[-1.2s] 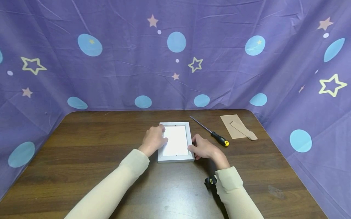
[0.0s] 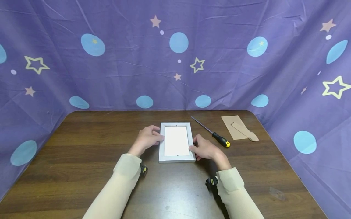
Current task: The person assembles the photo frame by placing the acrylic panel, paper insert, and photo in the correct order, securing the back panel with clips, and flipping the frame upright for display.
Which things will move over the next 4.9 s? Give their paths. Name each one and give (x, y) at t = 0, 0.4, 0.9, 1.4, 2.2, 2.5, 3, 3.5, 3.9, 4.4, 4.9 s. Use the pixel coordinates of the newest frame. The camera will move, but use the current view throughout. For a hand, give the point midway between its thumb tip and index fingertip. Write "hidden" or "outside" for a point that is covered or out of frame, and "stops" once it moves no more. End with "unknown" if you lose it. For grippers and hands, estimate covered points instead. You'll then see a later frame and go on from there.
right hand: (187, 146) (187, 146) (187, 145) (187, 145) (217, 117) (227, 117) (236, 123) (238, 127) (237, 128) (236, 132) (238, 128)

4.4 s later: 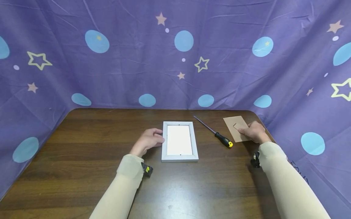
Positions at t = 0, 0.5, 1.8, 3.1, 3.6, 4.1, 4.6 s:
brown back panel with stand: (238, 129) (239, 130) (230, 118) (190, 128) (183, 131) (181, 135) (180, 137)
right hand: (239, 132) (241, 128) (233, 114) (194, 125) (187, 128) (185, 130) (184, 132)

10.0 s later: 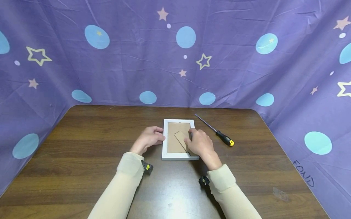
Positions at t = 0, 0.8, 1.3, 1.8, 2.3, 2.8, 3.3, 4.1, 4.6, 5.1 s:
right hand: (183, 134) (183, 135) (183, 135) (185, 132) (196, 125) (210, 123) (214, 128) (214, 132) stops

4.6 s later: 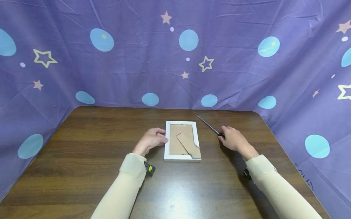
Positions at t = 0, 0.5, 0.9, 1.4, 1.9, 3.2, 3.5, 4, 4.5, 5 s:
black and yellow screwdriver: (220, 134) (221, 134) (221, 129) (216, 129) (211, 131) (211, 130) (210, 128) (208, 127) (207, 127) (205, 127)
right hand: (216, 135) (218, 134) (217, 130) (211, 130) (207, 132) (207, 131) (207, 130) (203, 128) (202, 128) (200, 128)

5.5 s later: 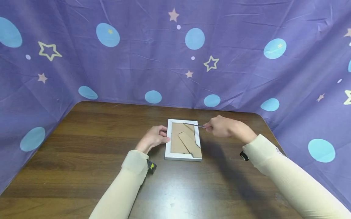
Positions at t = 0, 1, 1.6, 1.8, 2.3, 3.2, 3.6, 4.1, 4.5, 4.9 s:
black and yellow screwdriver: (208, 128) (206, 131) (204, 134) (204, 135) (203, 137) (202, 140) stops
right hand: (201, 127) (200, 134) (203, 138) (203, 138) (201, 138) (200, 139) (200, 140) (200, 140) (200, 140) (201, 144)

